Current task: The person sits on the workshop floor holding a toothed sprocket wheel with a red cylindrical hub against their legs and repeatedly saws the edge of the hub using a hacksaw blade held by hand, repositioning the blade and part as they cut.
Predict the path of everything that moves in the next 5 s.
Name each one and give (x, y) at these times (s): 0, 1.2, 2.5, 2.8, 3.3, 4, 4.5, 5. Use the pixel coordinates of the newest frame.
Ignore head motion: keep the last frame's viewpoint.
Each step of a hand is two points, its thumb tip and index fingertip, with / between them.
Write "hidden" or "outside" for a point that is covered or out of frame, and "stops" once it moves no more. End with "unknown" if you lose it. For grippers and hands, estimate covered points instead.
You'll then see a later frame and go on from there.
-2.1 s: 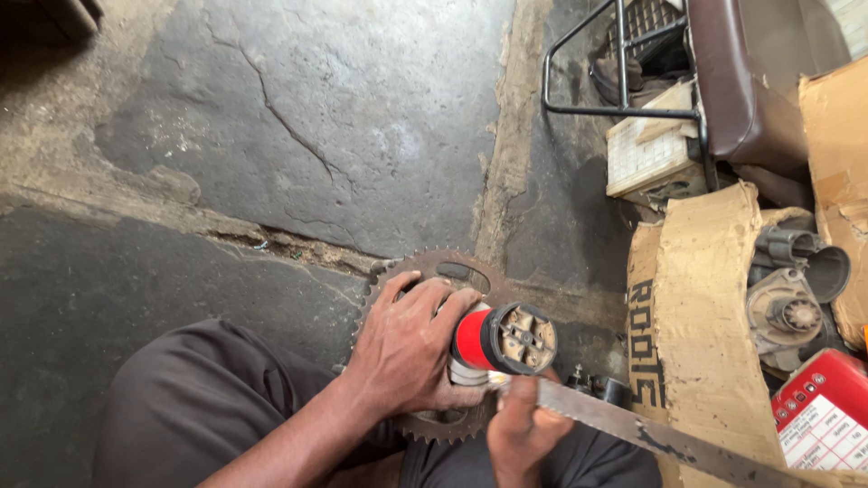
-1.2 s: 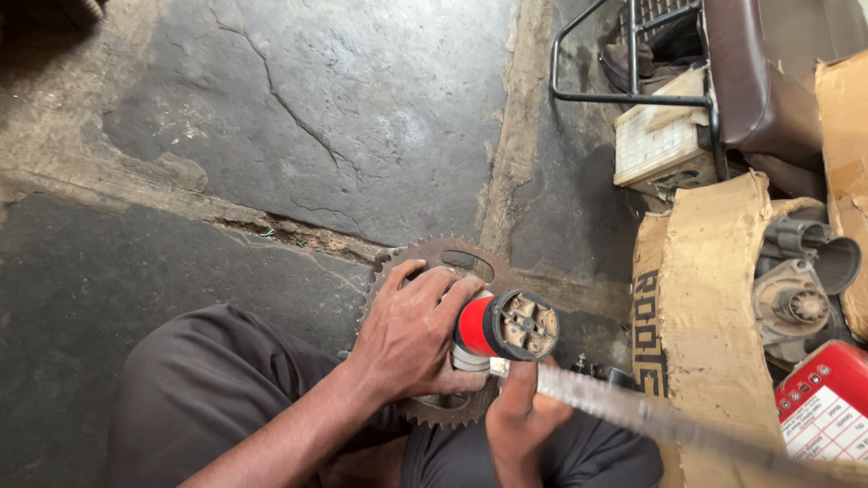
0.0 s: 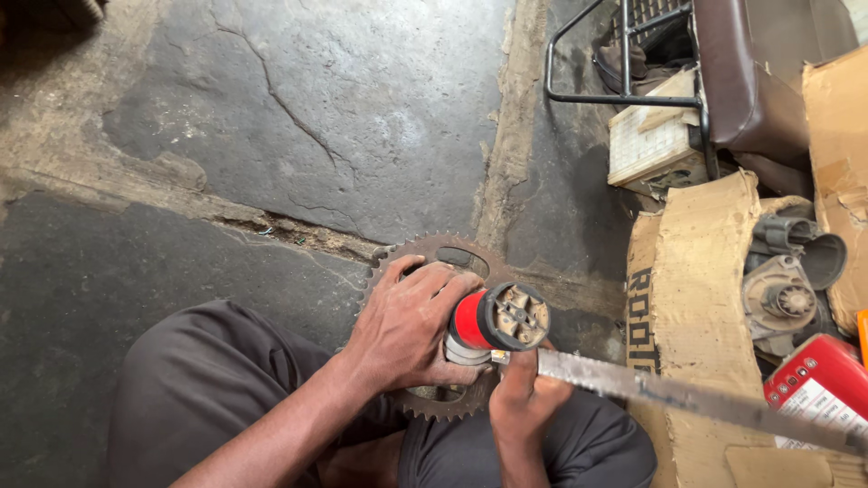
hacksaw blade: (673, 394) (681, 397) (654, 425) (640, 433) (648, 421) (668, 409) stops
left hand: (476, 379)/(475, 281) (485, 371)/(478, 280) (469, 401)/(480, 281) stops
right hand: (522, 342)/(507, 345) (525, 346)/(512, 347) (528, 363)/(510, 362) (529, 360)/(518, 349) (526, 364)/(531, 347) (534, 366)/(528, 360) (533, 354)/(528, 342) (534, 361)/(527, 348)

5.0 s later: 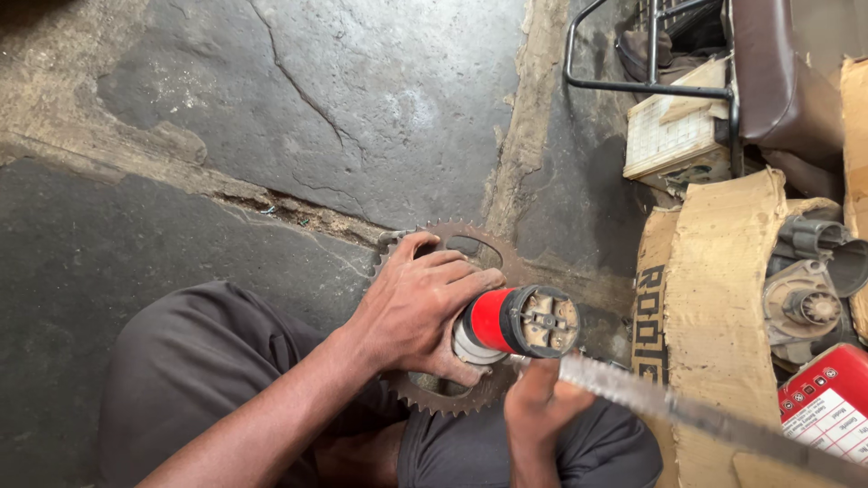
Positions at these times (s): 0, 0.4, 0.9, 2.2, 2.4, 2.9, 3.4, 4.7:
red-banded cylindrical motor part: (499, 320) (497, 319) (500, 319) (484, 330) (478, 308) (490, 290) (495, 297) (489, 317)
hacksaw blade: (682, 411) (681, 419) (685, 400) (637, 435) (642, 423) (733, 300) (628, 433) (627, 430)
left hand: (474, 390)/(495, 274) (475, 387)/(495, 272) (476, 391)/(496, 273) (474, 391)/(481, 278) (467, 382)/(484, 257) (472, 366)/(475, 210) (479, 358)/(478, 252) (473, 374)/(486, 279)
right hand: (541, 354)/(534, 340) (546, 358)/(542, 343) (541, 339)/(536, 330) (584, 378)/(555, 373) (598, 361)/(563, 349) (618, 223)/(559, 239) (521, 354)/(505, 355) (491, 362)/(478, 353)

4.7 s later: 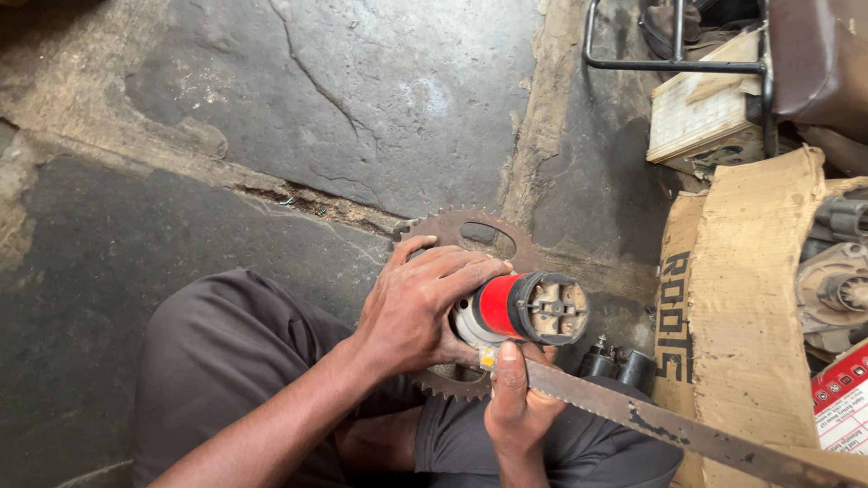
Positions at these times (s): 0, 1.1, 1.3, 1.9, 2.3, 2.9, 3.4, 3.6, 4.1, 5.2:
red-banded cylindrical motor part: (507, 305) (510, 313) (511, 318) (507, 324) (481, 321) (454, 306) (458, 384) (472, 405) (484, 396) (491, 361)
hacksaw blade: (651, 420) (624, 433) (633, 428) (639, 431) (636, 429) (638, 428) (649, 433) (696, 461) outside hidden
left hand: (491, 362)/(504, 267) (499, 368)/(503, 269) (498, 366)/(505, 273) (487, 373)/(503, 276) (479, 377)/(488, 271) (436, 351)/(464, 252) (454, 370)/(483, 291) (462, 373)/(494, 295) (458, 344)/(505, 276) (470, 355)/(503, 248)
right hand: (510, 350)/(497, 342) (516, 359)/(501, 345) (517, 361)/(505, 340) (586, 397)/(556, 425) (590, 395)/(556, 413) (577, 371)/(535, 377) (606, 379)/(569, 363) (683, 406)/(739, 370) (583, 335)/(590, 277) (465, 344)/(448, 311)

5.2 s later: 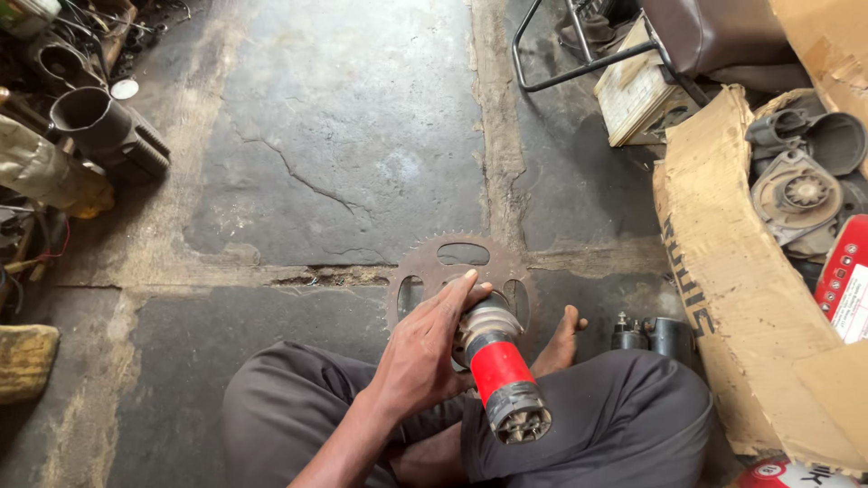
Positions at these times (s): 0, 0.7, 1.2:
red-banded cylindrical motor part: (499, 367) (509, 341) (540, 333)
hacksaw blade: hidden (677, 437) (633, 435)
left hand: (486, 370)/(472, 269) (492, 367)/(481, 285) (520, 351)/(496, 275)
right hand: (485, 363)/(465, 340) (629, 352)/(619, 311) (567, 379)/(607, 309)

